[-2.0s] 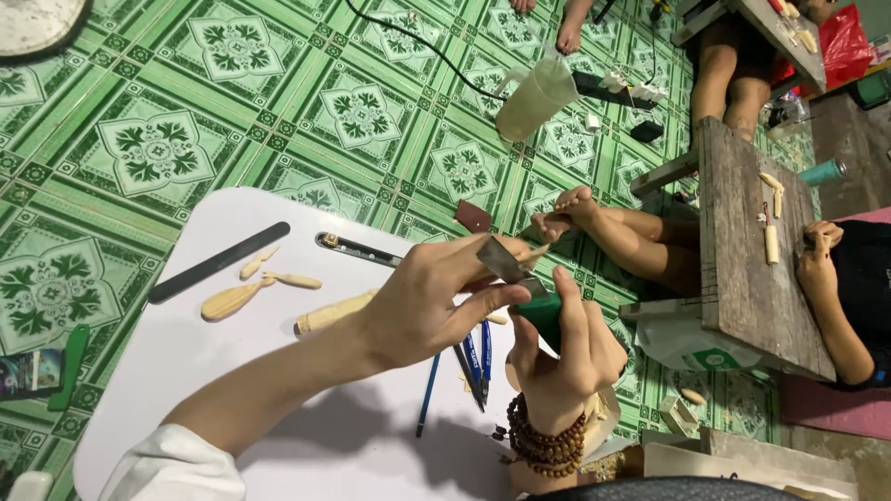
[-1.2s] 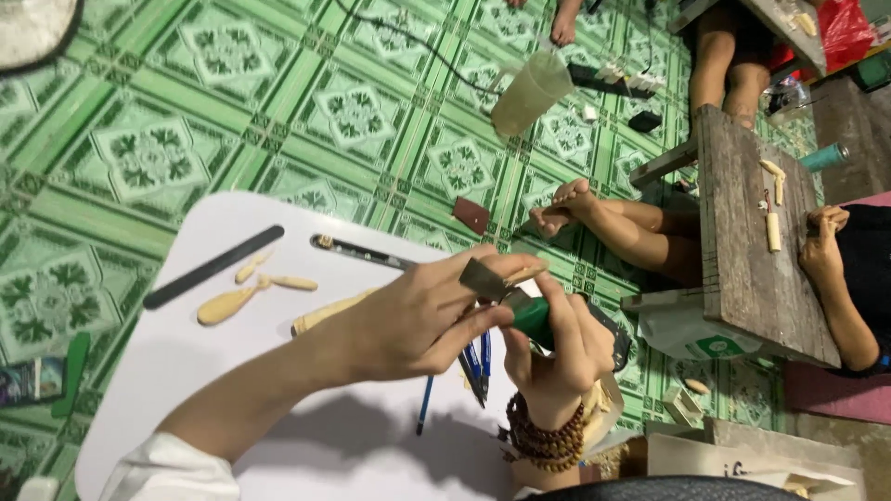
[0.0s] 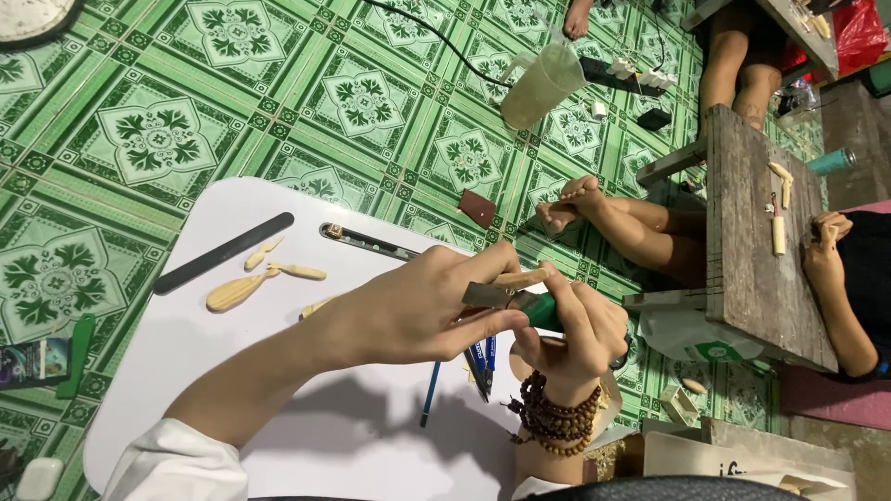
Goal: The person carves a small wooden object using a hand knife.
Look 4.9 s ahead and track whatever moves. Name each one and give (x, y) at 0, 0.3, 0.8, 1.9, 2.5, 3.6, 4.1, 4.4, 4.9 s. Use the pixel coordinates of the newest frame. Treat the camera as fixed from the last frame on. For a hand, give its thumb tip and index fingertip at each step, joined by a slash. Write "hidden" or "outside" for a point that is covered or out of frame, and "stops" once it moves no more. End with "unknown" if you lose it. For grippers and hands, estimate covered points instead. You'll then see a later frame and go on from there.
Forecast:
green-handled carving knife: (533, 305) (604, 284) (534, 289) (539, 284) (537, 287) (543, 286) (584, 294) (533, 291) (598, 294)
small tapered wooden carving: (515, 278) (505, 285) (524, 253) (530, 253) (530, 252) (539, 252) (516, 259) (525, 258) (513, 262)
left hand: (519, 326)/(509, 291) (519, 298)/(488, 292) (521, 300)/(536, 272) (523, 287)/(514, 272) (522, 294)/(544, 248) (531, 289)/(540, 248) (544, 316)/(523, 270) (533, 306)/(519, 272) (542, 310)/(504, 284)
right hand: (525, 324)/(552, 267) (587, 303)/(623, 262) (523, 309)/(547, 259) (527, 304)/(559, 255) (527, 306)/(551, 261) (527, 307)/(567, 261) (569, 316)/(597, 267) (525, 317)/(543, 265) (583, 317)/(614, 268)

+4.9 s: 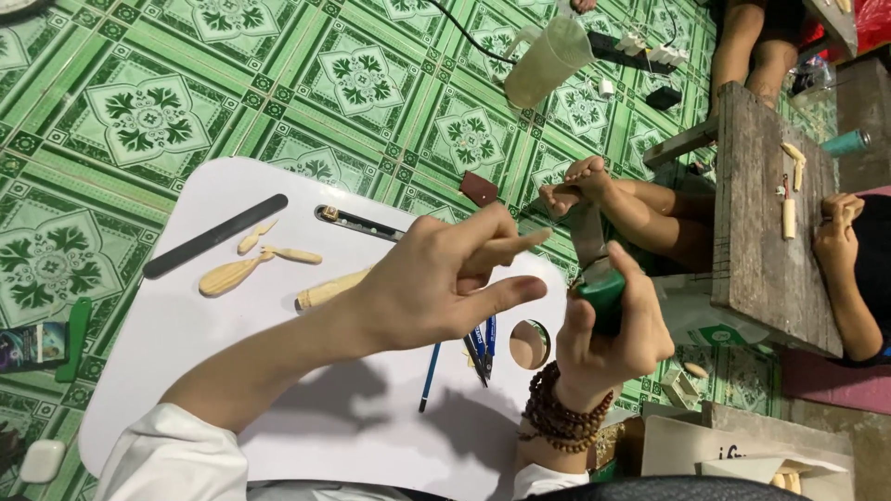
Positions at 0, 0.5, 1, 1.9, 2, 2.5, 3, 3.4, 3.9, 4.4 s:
green-handled carving knife: (600, 280) (535, 281) (546, 276) (533, 277) (533, 273) (583, 271) (543, 275) (540, 270) (554, 279) (541, 284)
small tapered wooden carving: (511, 246) (522, 245) (530, 238) (526, 236) (528, 235) (512, 251) (534, 242) (531, 237) (511, 252) (530, 258)
left hand: (541, 298)/(501, 270) (531, 295)/(535, 264) (533, 291)/(523, 266) (532, 284)/(535, 267) (528, 285)/(536, 264) (534, 278)/(498, 267) (528, 291)/(538, 257) (529, 278)/(521, 249) (525, 276)/(518, 270) (522, 300)/(512, 275)
right hand: (585, 305)/(618, 252) (524, 306)/(550, 250) (532, 303)/(562, 249) (522, 300)/(544, 247) (523, 299)/(546, 245) (566, 290)/(609, 244) (529, 301)/(559, 247) (524, 291)/(565, 243) (544, 303)/(566, 248) (526, 310)/(560, 252)

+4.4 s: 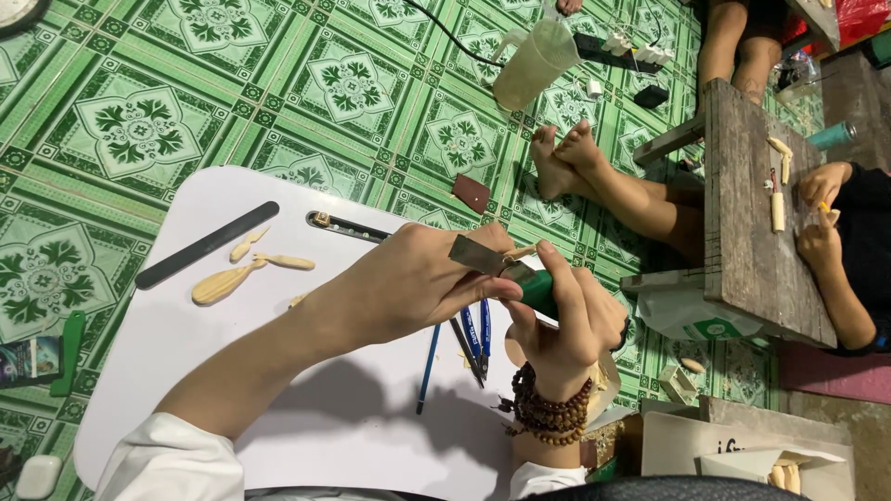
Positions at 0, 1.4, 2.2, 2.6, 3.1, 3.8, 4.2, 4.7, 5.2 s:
green-handled carving knife: (528, 280) (611, 247) (529, 257) (513, 261) (511, 263) (515, 268) stops
small tapered wooden carving: (515, 255) (499, 194) (512, 197) (502, 215) (500, 220) (508, 222) (516, 230) (509, 227) (521, 223)
left hand: (508, 296)/(499, 272) (484, 210)/(504, 197) (480, 216)/(531, 175) (490, 288)/(542, 193) (501, 273)/(516, 237) (510, 280)/(519, 228) (515, 287)/(542, 213) (506, 279)/(508, 235) (511, 280)/(521, 227)
right hand: (513, 306)/(546, 248) (588, 263)/(604, 229) (525, 285)/(539, 231) (507, 283)/(526, 232) (503, 287)/(531, 235) (512, 293)/(544, 241) (517, 302)/(544, 244) (506, 292)/(547, 245) (515, 297)/(552, 244)

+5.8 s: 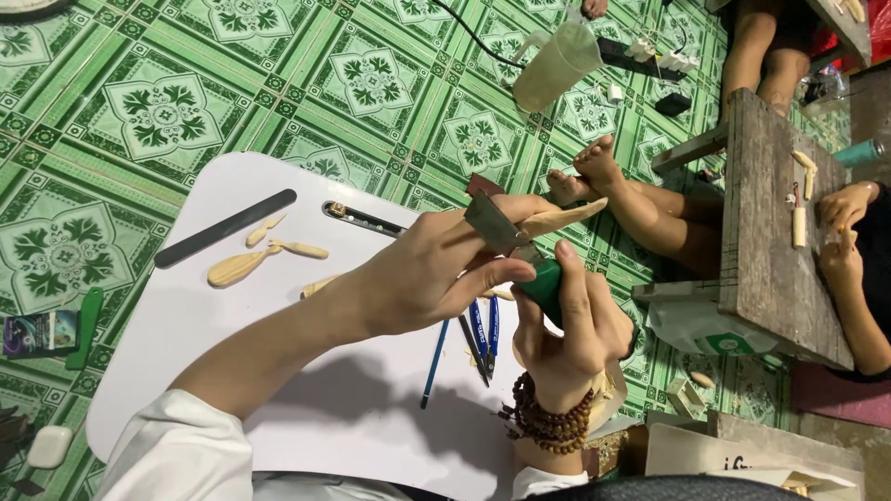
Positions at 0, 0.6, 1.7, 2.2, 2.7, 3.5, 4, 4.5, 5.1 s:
green-handled carving knife: (535, 264) (537, 263) (532, 263) (546, 264) (535, 272) (533, 266) (548, 254) (563, 246) (534, 251)
small tapered wooden carving: (553, 220) (557, 218) (560, 212) (562, 221) (565, 218) (560, 212) (569, 198) (537, 191) (544, 203)
left hand: (524, 278)/(546, 215) (529, 271)/(556, 213) (528, 269)/(560, 203) (534, 264)/(558, 208) (517, 271)/(554, 215) (523, 263)/(550, 207) (534, 246)/(544, 202) (528, 235)/(571, 175) (527, 244)/(547, 204)
right hand: (525, 293)/(570, 247) (524, 292)/(574, 245) (519, 289)/(565, 241) (527, 287)/(582, 249) (520, 297)/(570, 253) (519, 287)/(567, 246) (531, 277)/(581, 241) (550, 268)/(578, 223) (525, 273)/(560, 229)

